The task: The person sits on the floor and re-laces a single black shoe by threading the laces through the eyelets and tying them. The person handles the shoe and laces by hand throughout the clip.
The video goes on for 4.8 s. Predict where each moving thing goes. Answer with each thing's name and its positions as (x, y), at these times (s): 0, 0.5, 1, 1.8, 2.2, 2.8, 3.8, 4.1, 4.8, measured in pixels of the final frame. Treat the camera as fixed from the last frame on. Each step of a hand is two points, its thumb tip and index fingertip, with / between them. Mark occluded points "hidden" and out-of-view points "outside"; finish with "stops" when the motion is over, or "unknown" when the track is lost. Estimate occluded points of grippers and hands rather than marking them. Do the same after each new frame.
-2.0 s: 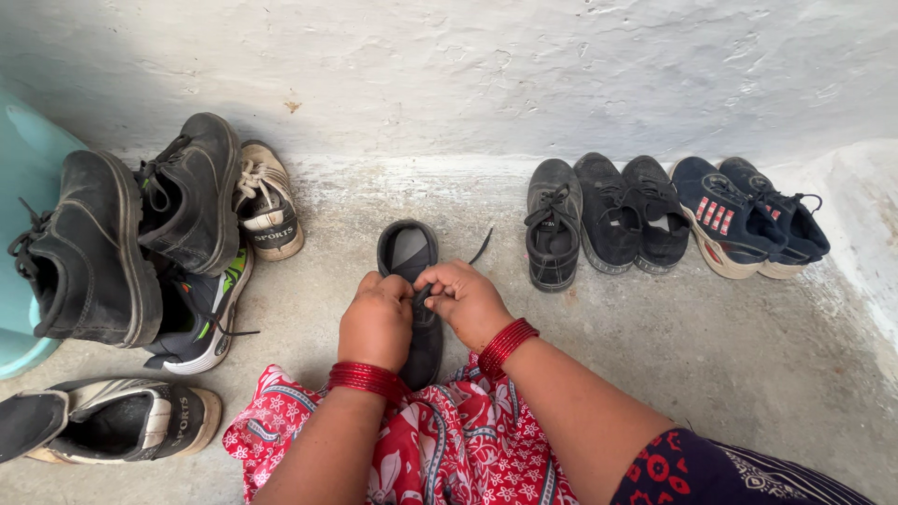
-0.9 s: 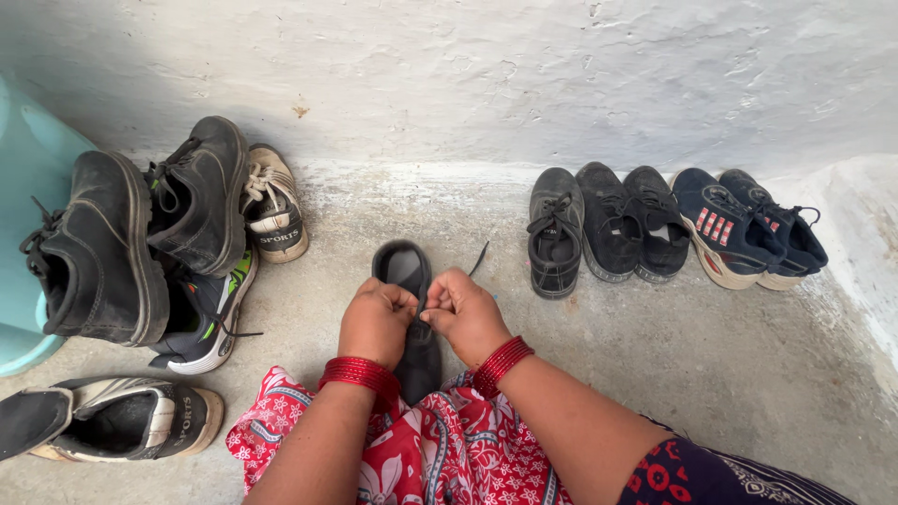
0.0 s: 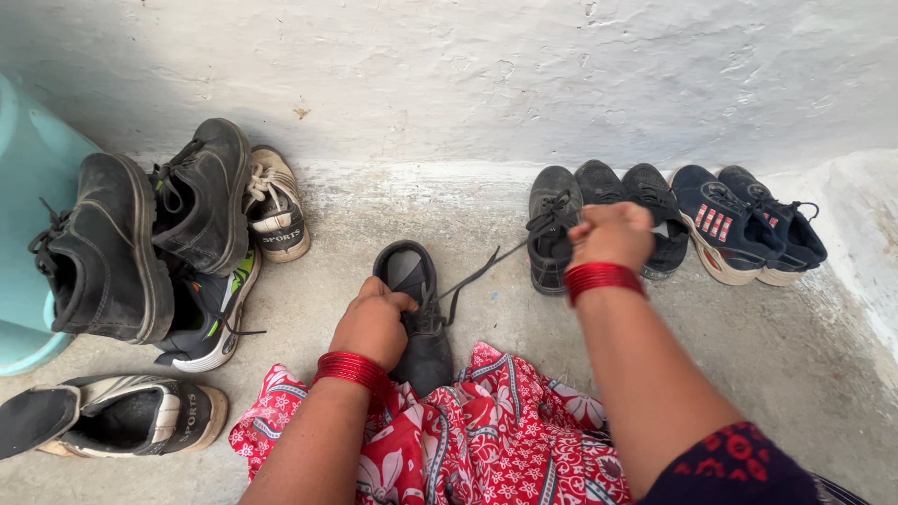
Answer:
left hand: (388, 322)/(414, 308) (387, 315)/(409, 288) (372, 316)/(392, 286) (401, 293)/(407, 277) (432, 304)/(438, 297) (446, 321)/(451, 309) (384, 294)/(395, 283) (394, 301)/(386, 302) (390, 310)/(384, 286)
right hand: (589, 208)/(604, 204) (504, 223)/(515, 212) (434, 320)/(442, 323) (479, 248)/(479, 230) (477, 249)/(481, 229) (475, 252)/(480, 233) (424, 290)/(426, 287) (419, 292)/(419, 285) (415, 305)/(412, 292)

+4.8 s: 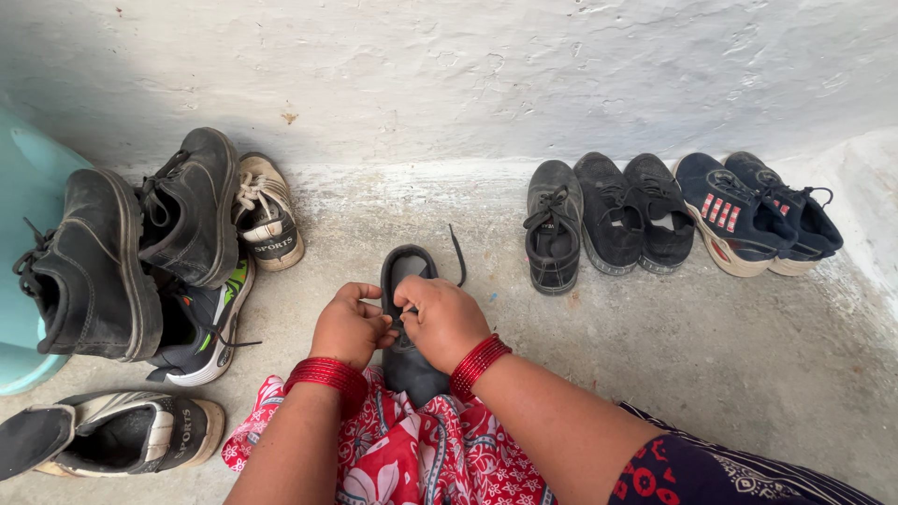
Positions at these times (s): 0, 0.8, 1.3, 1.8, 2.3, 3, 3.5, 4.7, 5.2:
black lace-up shoe: (410, 327) (413, 327) (409, 327) (409, 326) (410, 326) (407, 324) (391, 326) (410, 342) (409, 343)
left hand: (386, 319)/(380, 295) (298, 301)/(295, 285) (367, 320)/(372, 301) (380, 321)/(378, 319) (378, 324)/(378, 322) (322, 311)/(321, 309) (378, 297)/(375, 290) (386, 315)/(384, 315) (387, 319)/(387, 319)
right hand: (408, 314)/(404, 301) (425, 294)/(420, 293) (454, 288)/(444, 279) (433, 315)/(428, 295) (430, 312)/(430, 306) (443, 315)/(447, 307) (392, 304)/(393, 306) (423, 330)/(422, 324) (423, 335)/(418, 325)

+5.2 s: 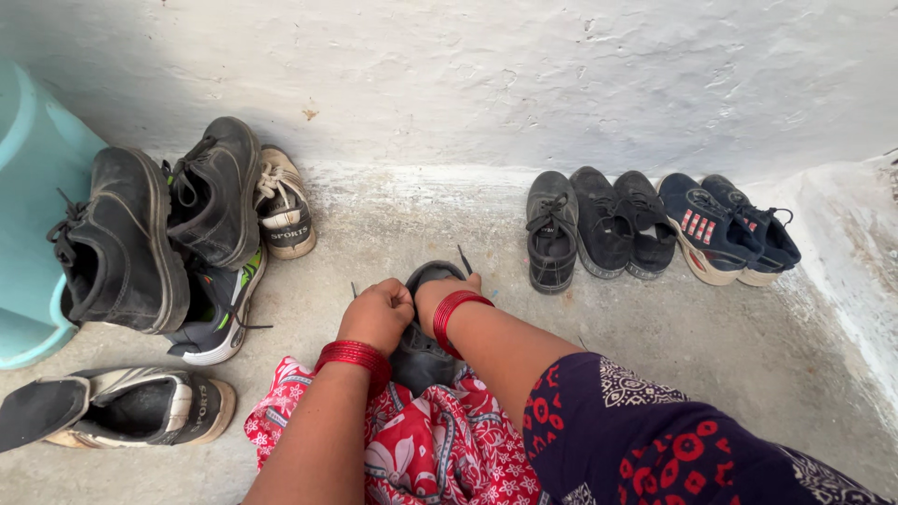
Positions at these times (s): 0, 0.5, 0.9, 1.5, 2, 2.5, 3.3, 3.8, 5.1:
black lace-up shoe: (425, 328) (434, 324) (449, 316) (443, 318) (434, 319) (437, 311) stops
left hand: (407, 304)/(405, 303) (408, 300)/(406, 297) (436, 315)/(436, 305) (419, 330)/(428, 312) (396, 309)/(408, 294) (400, 305)/(394, 309) (336, 251)/(316, 238) (412, 307)/(400, 304) (415, 292)/(412, 278)
right hand: (439, 321)/(432, 312) (437, 309)/(438, 297) (461, 311)/(463, 297) (464, 327)/(470, 299) (447, 309)/(458, 300) (451, 307)/(468, 309) (496, 234)/(492, 213) (451, 316)/(454, 291) (457, 313)/(472, 290)

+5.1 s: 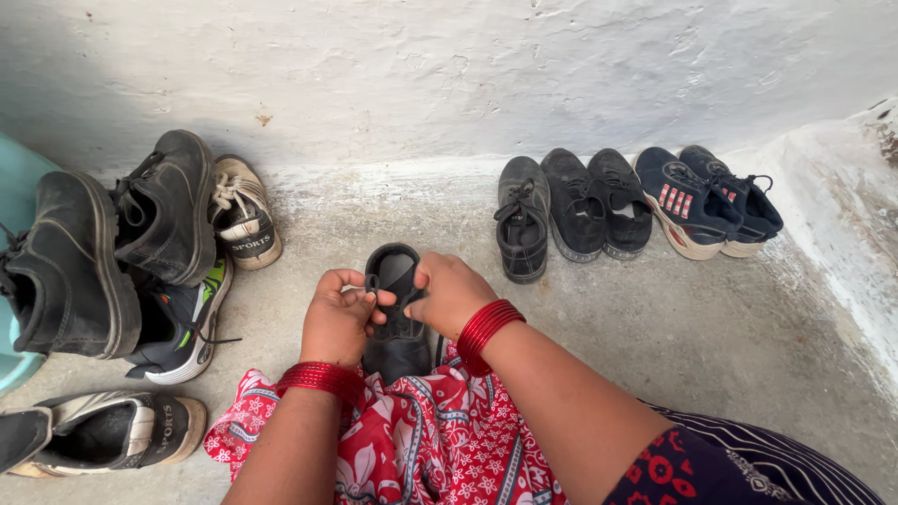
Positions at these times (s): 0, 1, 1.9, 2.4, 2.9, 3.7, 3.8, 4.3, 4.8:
left hand: (372, 297)/(368, 282) (386, 293)/(388, 286) (400, 302)/(403, 300) (397, 296)/(400, 298) (395, 301)/(400, 302) (392, 294)/(397, 293) (395, 299)/(401, 300) (394, 298)/(396, 291) (381, 306)/(382, 292)
right hand: (414, 314)/(429, 288) (410, 305)/(398, 294) (568, 122)/(549, 125) (489, 272)/(473, 280) (481, 286)/(467, 288) (470, 276)/(463, 270) (430, 304)/(425, 278) (405, 318)/(411, 310) (424, 277)/(422, 270)

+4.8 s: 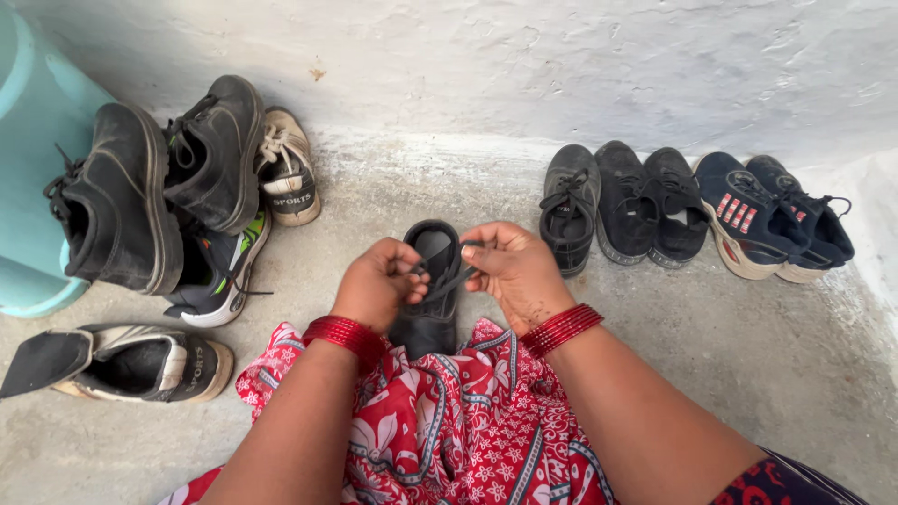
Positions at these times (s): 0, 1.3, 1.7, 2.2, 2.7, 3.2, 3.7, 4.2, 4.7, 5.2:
black lace-up shoe: (428, 290) (439, 286) (445, 288) (442, 289) (442, 287) (442, 288) (439, 284) (439, 275) (436, 281) (442, 289)
left hand: (417, 275)/(420, 261) (435, 272)/(418, 246) (440, 267)/(439, 246) (434, 291)/(436, 277) (443, 285)/(448, 272) (425, 260)/(433, 255) (385, 257)/(386, 258) (368, 246)/(376, 247) (370, 254)/(365, 250) (417, 295)/(423, 271)
right hand: (467, 251)/(465, 243) (449, 286)/(450, 277) (451, 284)/(455, 279) (450, 283)/(449, 278) (454, 284)/(449, 292) (458, 274)/(460, 273) (487, 269)/(494, 274) (481, 252)/(472, 255) (481, 252)/(481, 259) (469, 254)/(467, 266)

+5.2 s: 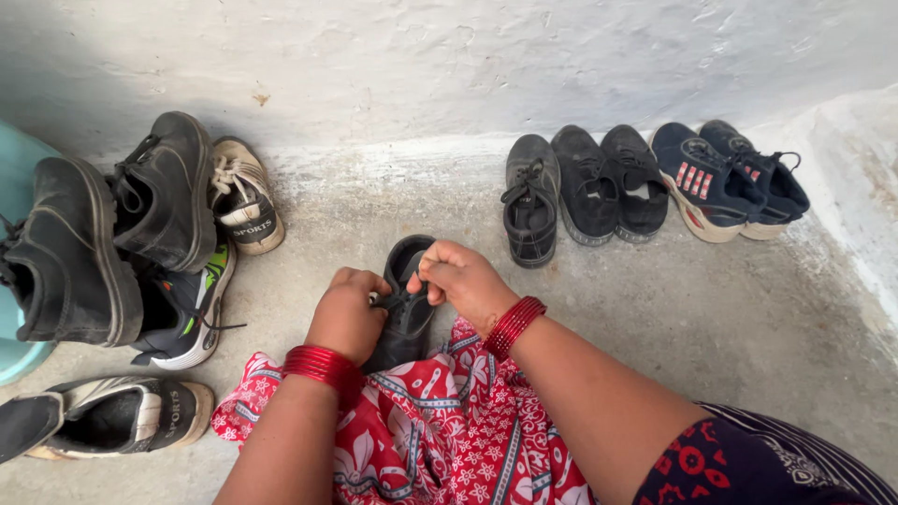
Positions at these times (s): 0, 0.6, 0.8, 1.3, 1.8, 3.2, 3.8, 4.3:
black lace-up shoe: (403, 304) (396, 296) (383, 269) (407, 295) (420, 315) stops
left hand: (380, 313)/(383, 289) (367, 286)/(378, 291) (350, 280)/(359, 273) (399, 294)/(409, 298) (405, 298)/(413, 310) (410, 312)/(412, 314) (403, 301)/(408, 307) (406, 303)/(414, 301)
right hand: (423, 266)/(423, 278) (409, 271)/(408, 285) (387, 300)/(388, 306) (395, 288)/(400, 291) (417, 296)/(407, 285) (421, 303)/(423, 295) (422, 311)/(427, 296) (425, 290)/(423, 286)

